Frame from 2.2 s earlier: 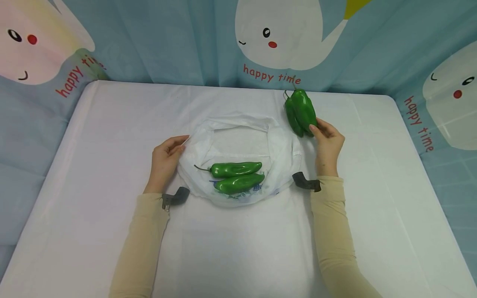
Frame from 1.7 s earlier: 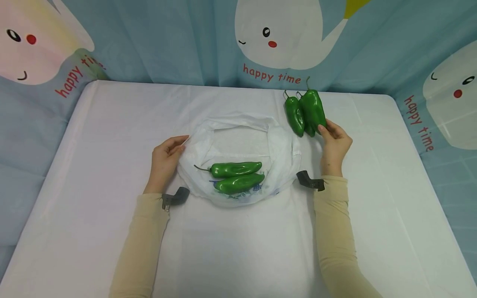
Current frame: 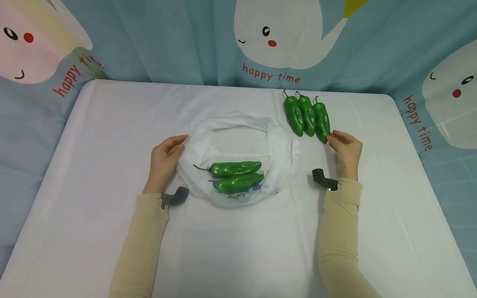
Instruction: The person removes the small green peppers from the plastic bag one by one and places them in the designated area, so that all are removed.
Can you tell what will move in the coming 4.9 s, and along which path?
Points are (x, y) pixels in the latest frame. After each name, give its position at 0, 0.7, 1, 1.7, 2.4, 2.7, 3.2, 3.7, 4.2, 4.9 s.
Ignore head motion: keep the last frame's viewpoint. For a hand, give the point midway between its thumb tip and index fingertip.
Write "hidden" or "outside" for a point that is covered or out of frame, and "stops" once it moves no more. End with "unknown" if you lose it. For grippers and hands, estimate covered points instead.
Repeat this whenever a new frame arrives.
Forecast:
right hand: (327, 133) (323, 133) (322, 130) (325, 130) (321, 122) (295, 129) (271, 144) (254, 163) (250, 167) (249, 168)

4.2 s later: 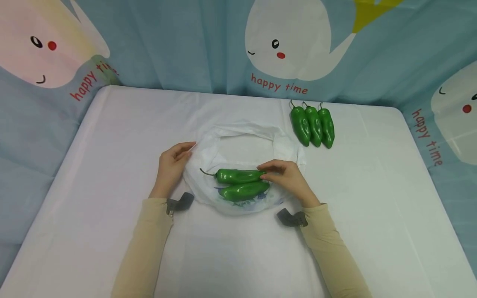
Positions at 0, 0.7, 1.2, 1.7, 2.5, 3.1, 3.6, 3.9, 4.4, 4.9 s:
green pepper: (239, 176) (240, 175) (239, 172) (242, 160) (237, 174) (236, 173) (237, 170) (241, 166) (248, 154) (255, 147)
right hand: (256, 174) (255, 175) (256, 174) (259, 169) (253, 174) (252, 174) (256, 169) (260, 166) (268, 159) (275, 153)

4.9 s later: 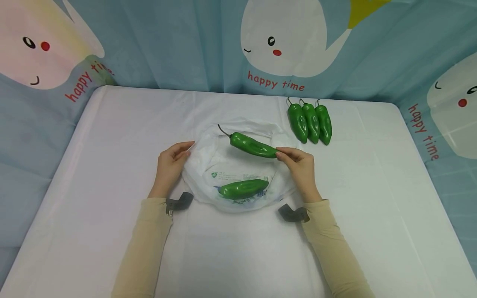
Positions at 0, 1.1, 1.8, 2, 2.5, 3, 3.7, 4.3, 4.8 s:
green pepper: (253, 146) (276, 132) (300, 124) (302, 124) (315, 122) (328, 122) (344, 123) (343, 127) (340, 126)
right hand: (273, 151) (295, 143) (315, 139) (317, 139) (327, 138) (340, 139) (356, 138) (354, 139) (345, 138)

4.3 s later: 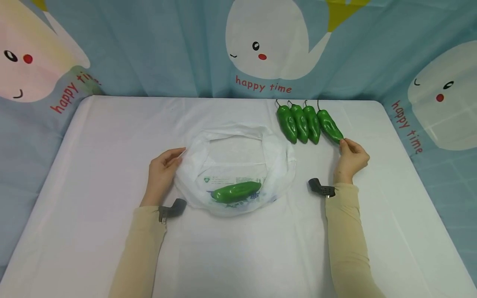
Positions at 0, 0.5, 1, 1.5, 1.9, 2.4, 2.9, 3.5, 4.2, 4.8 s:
right hand: (341, 137) (333, 137) (330, 135) (329, 134) (331, 135) (334, 136) (327, 133) (303, 135) (275, 149) (260, 160)

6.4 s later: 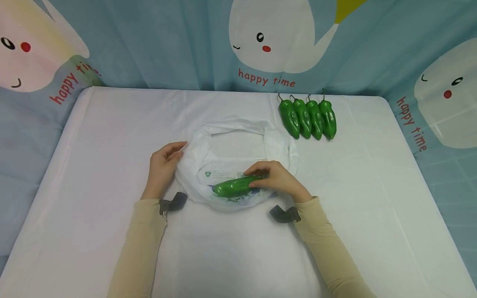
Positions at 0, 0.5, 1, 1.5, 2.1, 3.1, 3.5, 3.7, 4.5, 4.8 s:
green pepper: (237, 187) (237, 187) (238, 187) (239, 186) (245, 173) (252, 161) (257, 152) (262, 148) (274, 137) (277, 134)
right hand: (242, 182) (242, 184) (243, 187) (245, 184) (252, 174) (258, 163) (265, 157) (270, 153) (281, 144) (285, 141)

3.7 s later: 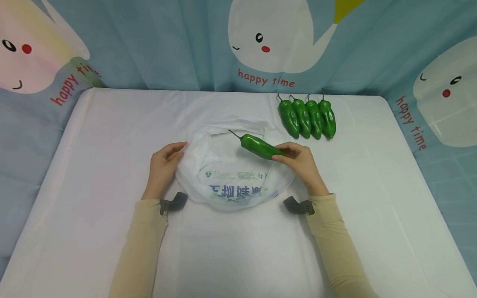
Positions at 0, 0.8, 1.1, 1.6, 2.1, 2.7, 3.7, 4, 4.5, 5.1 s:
green pepper: (262, 148) (273, 137) (277, 134) (282, 129) (289, 124) (296, 122) (316, 119) (321, 119) (328, 119) (333, 119)
right hand: (270, 153) (281, 144) (284, 141) (289, 136) (296, 132) (302, 131) (320, 128) (325, 128) (330, 128) (334, 129)

